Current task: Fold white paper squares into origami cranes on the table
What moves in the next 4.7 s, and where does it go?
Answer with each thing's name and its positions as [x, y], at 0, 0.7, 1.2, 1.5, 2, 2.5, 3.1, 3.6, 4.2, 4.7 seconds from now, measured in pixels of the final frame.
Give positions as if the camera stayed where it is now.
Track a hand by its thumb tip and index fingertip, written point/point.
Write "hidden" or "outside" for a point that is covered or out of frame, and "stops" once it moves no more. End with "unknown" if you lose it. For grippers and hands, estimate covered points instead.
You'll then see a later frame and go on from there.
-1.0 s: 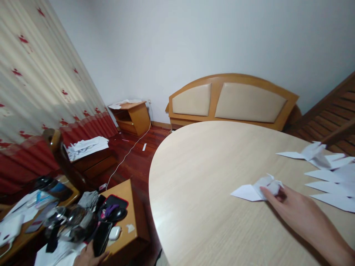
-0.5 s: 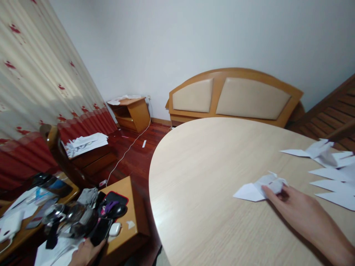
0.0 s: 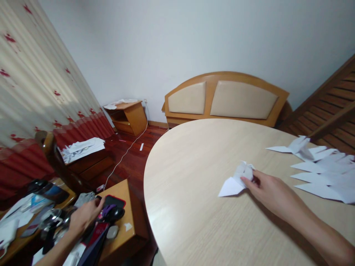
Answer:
white paper crane: [237, 182] [248, 168] [245, 171] [244, 167] [249, 172] [246, 175] [254, 171] [253, 175] [250, 174] [251, 168]
left hand: [109, 190]/[105, 199] [257, 180]/[255, 167] [256, 179]/[255, 164] [250, 178]/[245, 156] [249, 170]/[251, 168] [251, 169]/[240, 166] [247, 176]/[251, 174] [251, 182]/[249, 175] [254, 173]/[247, 167] [254, 174]/[245, 171]
right hand: [242, 178]/[249, 183] [248, 169]/[248, 163] [251, 168]/[243, 163] [250, 172]/[243, 167] [256, 166]/[249, 167] [255, 170]/[251, 164] [265, 166]/[258, 162] [274, 165]/[265, 163] [255, 170]/[257, 165] [255, 173]/[260, 170]

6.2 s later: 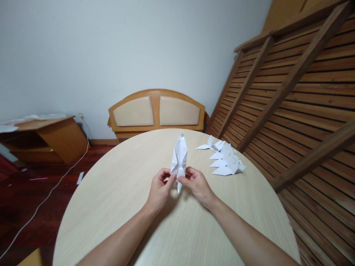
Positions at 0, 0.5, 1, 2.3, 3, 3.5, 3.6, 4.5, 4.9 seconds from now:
white paper crane: [179, 161] [172, 165] [177, 169] [181, 185] [178, 183] [186, 186] [186, 187] [175, 166] [175, 170]
left hand: [178, 174]/[175, 176] [177, 174]/[172, 168] [173, 171]/[176, 174] [181, 180]/[175, 174] [177, 174]/[171, 178] [177, 176]/[178, 177] [178, 176]/[178, 175] [173, 170]/[167, 167] [174, 170]/[169, 167]
right hand: [177, 177]/[177, 174] [177, 179]/[179, 165] [184, 169]/[181, 167] [182, 181]/[180, 175] [182, 177]/[189, 172] [191, 170]/[188, 164] [191, 170]/[186, 162] [186, 171]/[187, 159] [185, 176]/[190, 156]

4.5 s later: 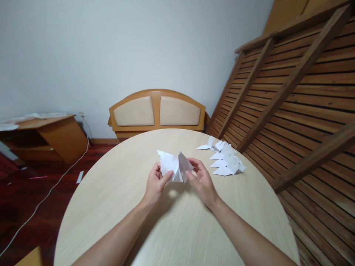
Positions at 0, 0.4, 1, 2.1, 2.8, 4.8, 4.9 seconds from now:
white paper crane: [175, 166] [176, 170] [175, 171] [175, 168] [176, 166] hidden [192, 172]
left hand: [174, 170]/[168, 167] [174, 169]/[169, 166] [171, 169]/[168, 165] [174, 170]/[168, 166] [160, 162]/[157, 158] [174, 171]/[170, 158] [177, 174]/[179, 162]
right hand: [187, 171]/[187, 159] [185, 176]/[191, 156] [184, 175]/[183, 171] [181, 174]/[183, 175] [199, 168]/[186, 166] unknown

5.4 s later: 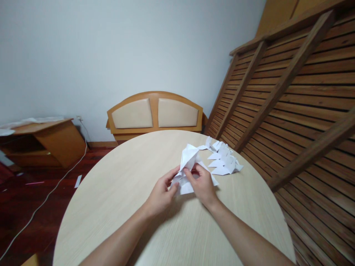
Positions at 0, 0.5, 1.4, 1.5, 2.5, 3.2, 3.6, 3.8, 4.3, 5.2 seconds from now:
white paper crane: [190, 168] [187, 172] [180, 166] [182, 165] [169, 172] [160, 172] stops
white paper crane: [226, 168] [226, 168] [226, 168] [226, 168] [219, 166] [184, 174] [181, 178] [182, 180] [182, 189] [175, 182]
left hand: [182, 182]/[183, 168] [174, 173]/[177, 178] [160, 164]/[165, 157] [161, 164]/[164, 162] [171, 181]/[169, 169] [184, 184]/[183, 184] [179, 178]/[183, 179] [180, 178]/[179, 181] [182, 186]/[178, 187] [176, 172]/[173, 177]
right hand: [185, 168]/[184, 169] [181, 172]/[179, 173] [195, 165]/[187, 162] [197, 162]/[191, 159] [226, 161]/[238, 152] [181, 175]/[188, 160] [181, 175]/[183, 168] [182, 172]/[187, 167] [191, 164]/[195, 159] [178, 187]/[180, 181]

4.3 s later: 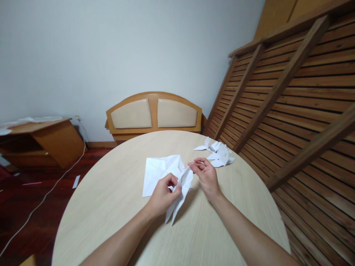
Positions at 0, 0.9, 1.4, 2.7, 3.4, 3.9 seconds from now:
white paper crane: [181, 189] [174, 182] [176, 178] [180, 192] [184, 188] [183, 189]
left hand: [181, 186]/[177, 187] [175, 173]/[172, 177] [180, 178]/[175, 173] [180, 186]/[179, 178] [178, 178]/[177, 179] [182, 184]/[174, 179]
right hand: [190, 164]/[194, 160] [178, 188]/[179, 181] [181, 178]/[179, 172] [180, 179]/[185, 178] [183, 174]/[187, 175] [181, 175]/[186, 176]

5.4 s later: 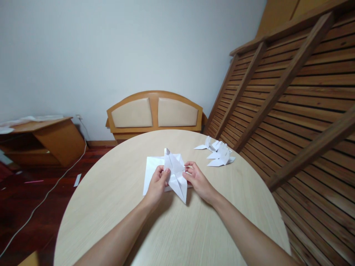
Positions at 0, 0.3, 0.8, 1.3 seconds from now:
right hand: [180, 174]/[184, 169] [173, 186]/[175, 181] [183, 170]/[186, 169] [180, 175]/[186, 168]

